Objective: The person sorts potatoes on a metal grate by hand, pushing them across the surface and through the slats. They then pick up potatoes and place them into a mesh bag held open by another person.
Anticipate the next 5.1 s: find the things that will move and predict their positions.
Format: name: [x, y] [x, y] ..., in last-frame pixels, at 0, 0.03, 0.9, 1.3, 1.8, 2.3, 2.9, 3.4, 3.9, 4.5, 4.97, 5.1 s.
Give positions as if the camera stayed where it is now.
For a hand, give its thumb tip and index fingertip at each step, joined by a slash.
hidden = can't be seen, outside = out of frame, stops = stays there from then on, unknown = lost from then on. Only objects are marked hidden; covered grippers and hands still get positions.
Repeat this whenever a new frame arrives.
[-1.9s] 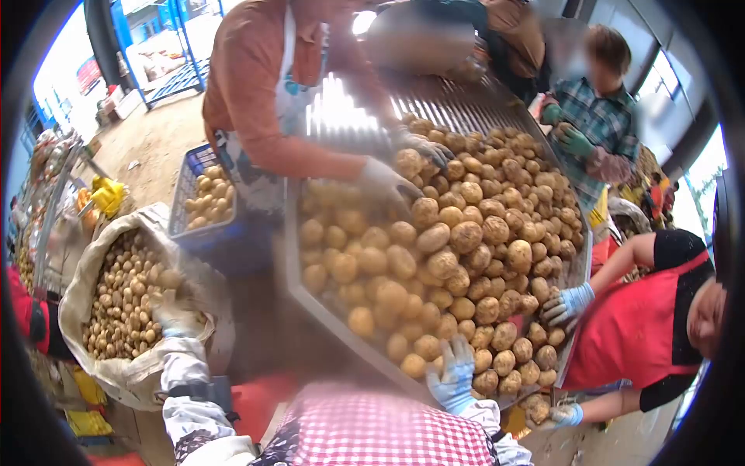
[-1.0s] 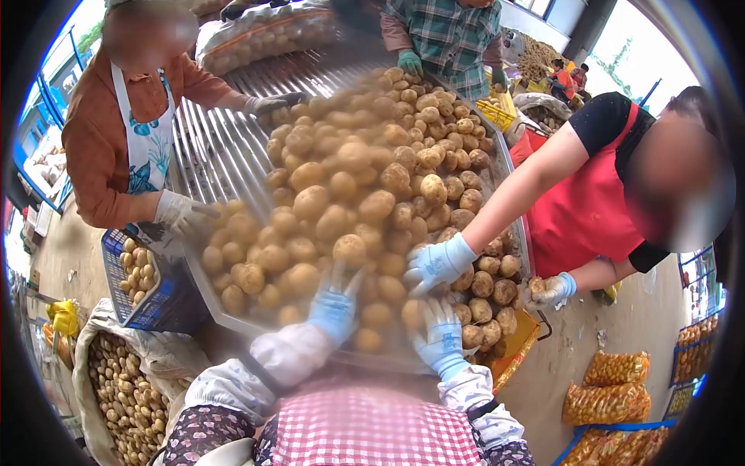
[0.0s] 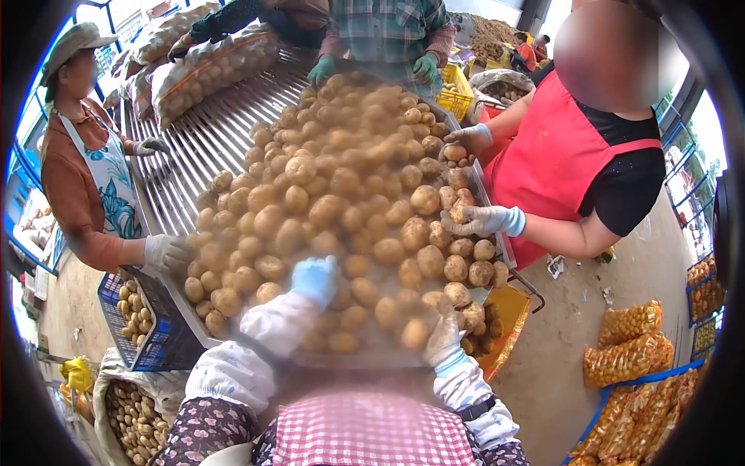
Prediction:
handful of small potatoes: hidden hidden hidden [359, 274] [320, 274] [256, 283] [206, 388] [225, 401] outside hidden hidden hidden
left hand: [332, 273]/[329, 268] [335, 272]/[330, 268] [367, 299]/[362, 260] [343, 257]/[380, 260] [301, 255]/[345, 255] [225, 273]/[263, 253] [185, 384]/[194, 376] [200, 397]/[214, 392] outside [392, 341]/[371, 295] [457, 339]/[463, 300] [451, 348]/[455, 315]
right hand: [444, 296]/[412, 298] [441, 298]/[411, 300] [446, 293]/[416, 300] [376, 280]/[384, 254] [402, 294]/[418, 261] [390, 325]/[400, 289] [384, 321]/[395, 287] [406, 312]/[409, 269] [413, 313]/[418, 279] [504, 298]/[494, 308] [479, 312]/[486, 287] [462, 313]/[464, 289]

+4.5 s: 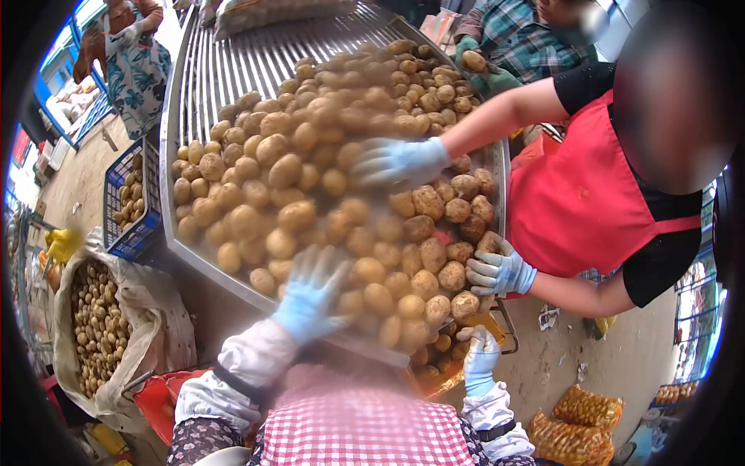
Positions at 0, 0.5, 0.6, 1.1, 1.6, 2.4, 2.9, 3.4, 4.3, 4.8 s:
large rough potato: hidden hidden hidden hidden hidden hidden hidden hidden [379, 294] [325, 300]
left hand: [344, 319]/[340, 265] [410, 348]/[434, 311] [399, 354]/[419, 322] [402, 346]/[411, 297] [376, 334]/[388, 301] [369, 320]/[374, 282] [377, 327]/[382, 283] [386, 325]/[395, 277] [385, 304]/[384, 266] [316, 282]/[336, 271]
right hand: [476, 328]/[463, 334] [443, 331]/[461, 308] [426, 323]/[439, 300] [423, 270]/[437, 243] [406, 323]/[415, 292] [413, 327]/[422, 300] [443, 301]/[449, 283] [443, 306]/[450, 281] [420, 288]/[451, 258] [427, 299]/[437, 270]

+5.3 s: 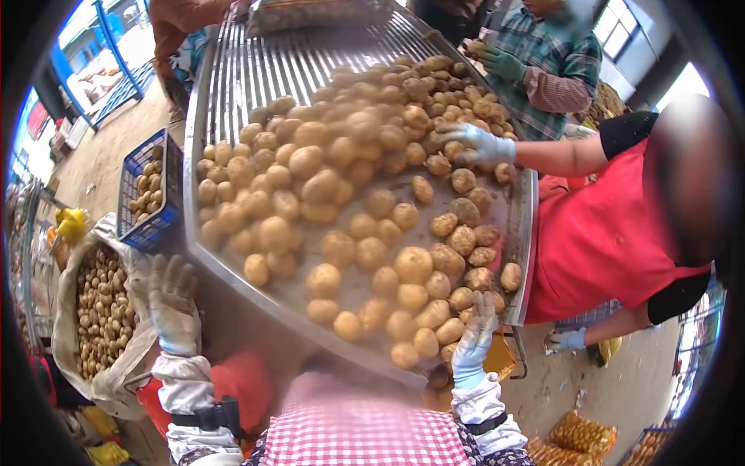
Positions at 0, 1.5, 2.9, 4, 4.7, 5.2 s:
left hand: [158, 284]/[164, 262] [395, 349]/[432, 309] [442, 353]/[473, 333] [434, 340]/[454, 325] [497, 327]/[518, 324] [487, 306]/[501, 283]
right hand: [475, 323]/[488, 298] [495, 412]/[496, 399] [453, 438]/[451, 429] outside outside outside

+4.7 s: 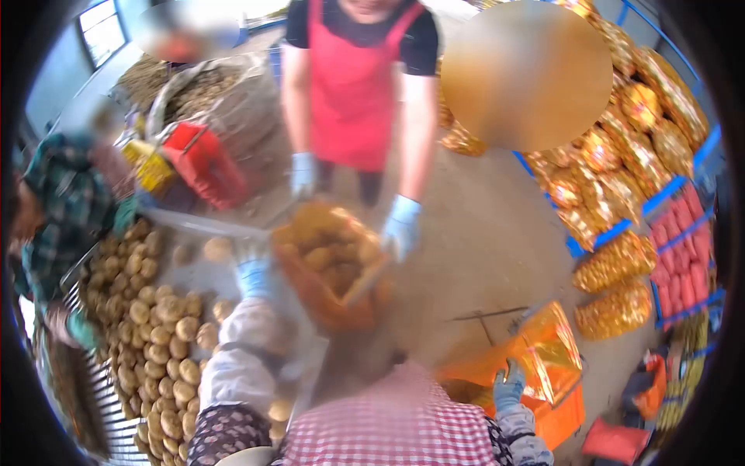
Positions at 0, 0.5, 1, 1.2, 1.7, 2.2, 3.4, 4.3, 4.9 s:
metal stand with orange mesh bag: [526, 363] [530, 363] [541, 330] [542, 316] [515, 279] [490, 257] [391, 289] [319, 272] [321, 280]
left hand: [272, 260]/[267, 237] [254, 272]/[234, 258] [254, 289]/[233, 274] [254, 289]/[231, 275] [250, 282]/[225, 271] [249, 281]/[225, 269] [253, 280]/[232, 267] [242, 276]/[229, 268] [239, 276]/[229, 270]
right hand: [499, 370]/[507, 360] [541, 388]/[558, 383] [574, 337]/[583, 339] [572, 318]/[577, 321] [560, 295]/[552, 299] [554, 261]/[544, 266] [481, 262]/[480, 271] [371, 311]/[353, 328] [365, 323]/[351, 341]

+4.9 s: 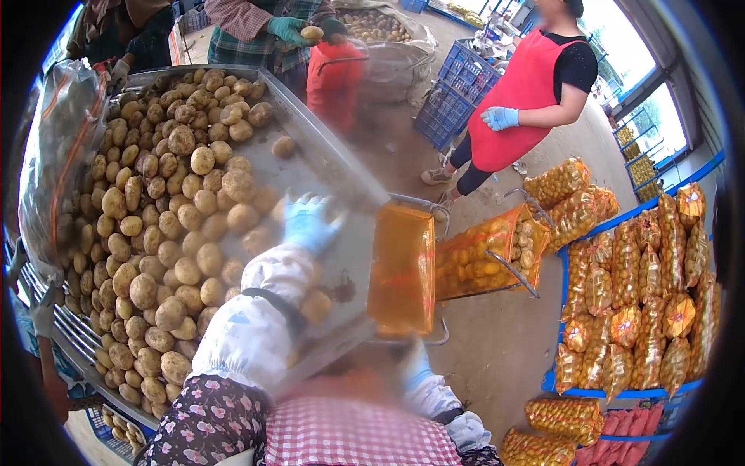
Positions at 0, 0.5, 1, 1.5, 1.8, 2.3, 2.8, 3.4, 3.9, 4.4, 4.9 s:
metal stand with orange mesh bag: [403, 270] [401, 268] [399, 267] [401, 267] [399, 268] [411, 242] stops
left hand: [344, 214]/[333, 200] [341, 223]/[328, 194] [332, 223]/[318, 189] [325, 250]/[320, 216] [245, 266]/[226, 236] [237, 287]/[206, 259] [284, 293]/[252, 256] [276, 243]/[253, 204] [266, 229]/[248, 195] [281, 215]/[260, 178] [315, 232]/[292, 191]
right hand: [409, 331]/[380, 336] [413, 347]/[413, 348] [433, 296]/[425, 296] [439, 290]/[435, 287] [434, 289]/[435, 278] [353, 274]/[364, 230] [336, 235]/[349, 206] [338, 236]/[352, 206] [338, 236]/[350, 206] [338, 236]/[351, 208] [345, 228]/[360, 202]

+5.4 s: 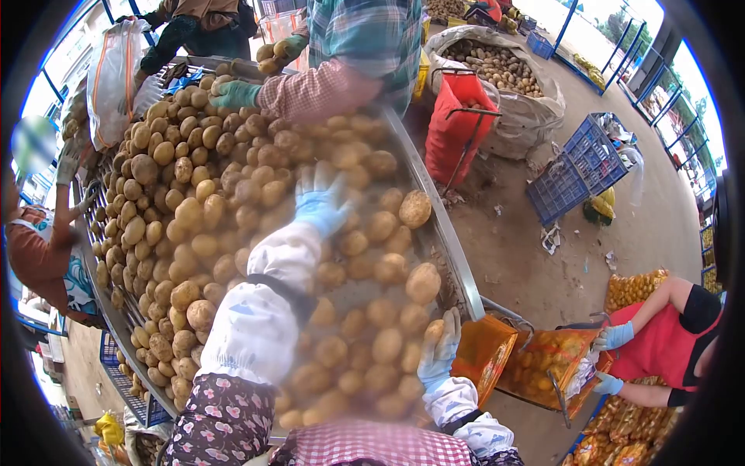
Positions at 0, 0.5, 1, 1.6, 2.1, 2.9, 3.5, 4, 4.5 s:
oval yellow potato: hidden hidden hidden [404, 246] [370, 312] [345, 373] hidden hidden hidden
small potato: hidden hidden hidden hidden hidden hidden [269, 407] [252, 402] [270, 405]
left hand: [357, 206]/[345, 173] [388, 343]/[394, 298] [362, 361]/[351, 315] [400, 253]/[398, 225] [346, 281]/[380, 281] [327, 362]/[356, 349] [280, 405]/[264, 391] [262, 404]/[240, 387] [276, 406]/[264, 389]
right hand: [424, 338]/[449, 313] [423, 339]/[448, 313] [437, 348]/[456, 324] [463, 354]/[460, 335] [473, 357]/[447, 338] [437, 372]/[430, 359] [440, 377]/[457, 350] [365, 410]/[358, 381] [334, 372]/[324, 355]

